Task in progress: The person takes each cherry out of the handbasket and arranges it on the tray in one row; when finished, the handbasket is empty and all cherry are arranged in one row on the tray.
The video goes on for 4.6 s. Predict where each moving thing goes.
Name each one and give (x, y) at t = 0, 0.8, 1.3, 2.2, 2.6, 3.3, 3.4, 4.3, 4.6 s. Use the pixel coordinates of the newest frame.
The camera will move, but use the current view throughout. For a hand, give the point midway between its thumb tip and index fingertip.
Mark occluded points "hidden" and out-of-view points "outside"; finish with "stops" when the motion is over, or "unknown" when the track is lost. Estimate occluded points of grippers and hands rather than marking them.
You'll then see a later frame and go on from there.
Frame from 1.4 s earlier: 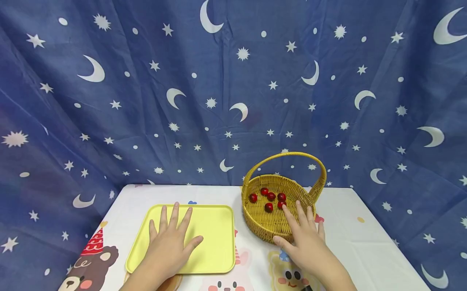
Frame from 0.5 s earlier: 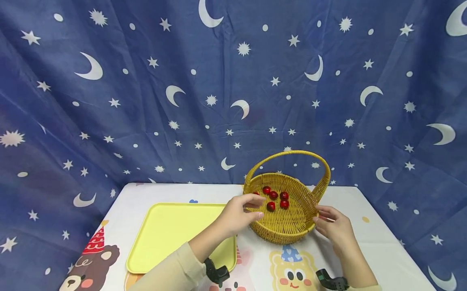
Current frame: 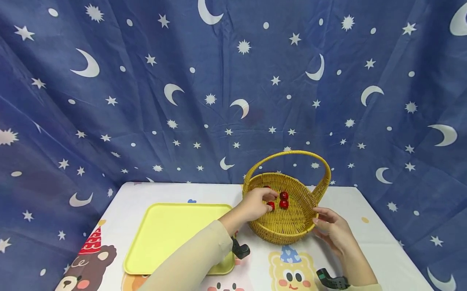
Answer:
red cherry: (271, 205) (276, 214) (279, 203) (221, 214) (219, 219) (225, 220) (225, 220) hidden hidden
left hand: (275, 202) (276, 218) (283, 207) (225, 217) (222, 221) (228, 222) (228, 222) (279, 208) (284, 208)

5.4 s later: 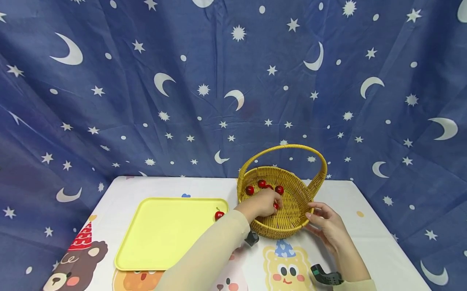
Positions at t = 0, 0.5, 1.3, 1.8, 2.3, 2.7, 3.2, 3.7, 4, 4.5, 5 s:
red cherry: (277, 205) (276, 196) (218, 207) (205, 216) stops
red cherry: (250, 190) (250, 190) (250, 190) (250, 190) (250, 190) (250, 190) (250, 190) hidden hidden hidden (272, 203)
left hand: (277, 210) (280, 198) (222, 209) (210, 218) (211, 217) (211, 216) (229, 205) (268, 199) (270, 193) (264, 189) (272, 206)

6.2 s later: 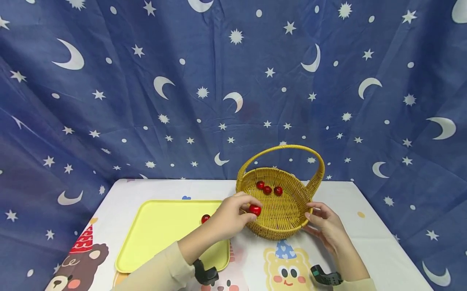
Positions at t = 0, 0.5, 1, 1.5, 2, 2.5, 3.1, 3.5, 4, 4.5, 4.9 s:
red cherry: (255, 210) (195, 212) (193, 220) stops
left hand: (258, 211) (198, 213) (196, 221) (195, 219) (201, 212) (259, 198) (271, 188) (269, 194) (266, 196) (274, 198) (272, 196)

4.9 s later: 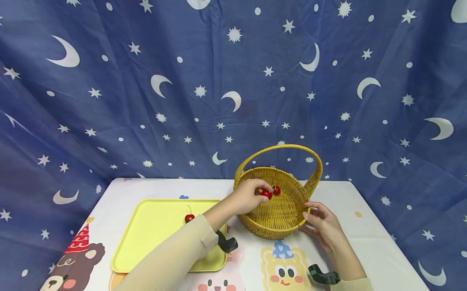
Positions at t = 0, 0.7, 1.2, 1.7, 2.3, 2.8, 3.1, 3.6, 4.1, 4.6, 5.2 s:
red cherry: (267, 195) (204, 208) (175, 214) (174, 218) stops
left hand: (269, 196) (205, 206) (176, 212) (176, 217) (176, 219) (180, 210) (211, 208) (266, 199) (274, 193) (276, 194) (273, 202)

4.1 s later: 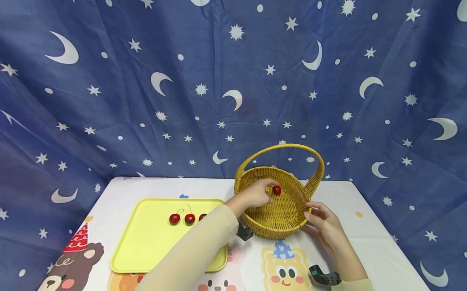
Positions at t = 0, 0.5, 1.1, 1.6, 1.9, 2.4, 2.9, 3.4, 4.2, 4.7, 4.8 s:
red cherry: (277, 190) (277, 190) (280, 191) (280, 193) (278, 201) (279, 194) (237, 208) (176, 207) (160, 217) stops
left hand: (275, 193) (276, 194) (274, 202) (278, 197) (277, 205) (283, 196) (242, 211) (180, 207) (163, 219) (163, 217) (164, 214)

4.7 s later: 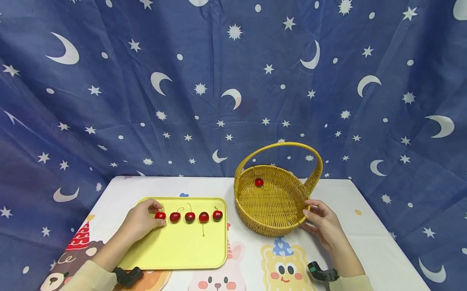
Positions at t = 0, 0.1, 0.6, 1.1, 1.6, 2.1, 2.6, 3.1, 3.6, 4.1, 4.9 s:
red cherry: (259, 183) (259, 183) (259, 183) (259, 183) (259, 183) (263, 185) (267, 187) (270, 189) (259, 195) (181, 203) (145, 216)
left hand: (163, 215) (164, 212) (216, 209) (271, 195) (272, 185) (270, 190) (266, 201) (275, 192) (262, 196) (184, 203) (147, 216)

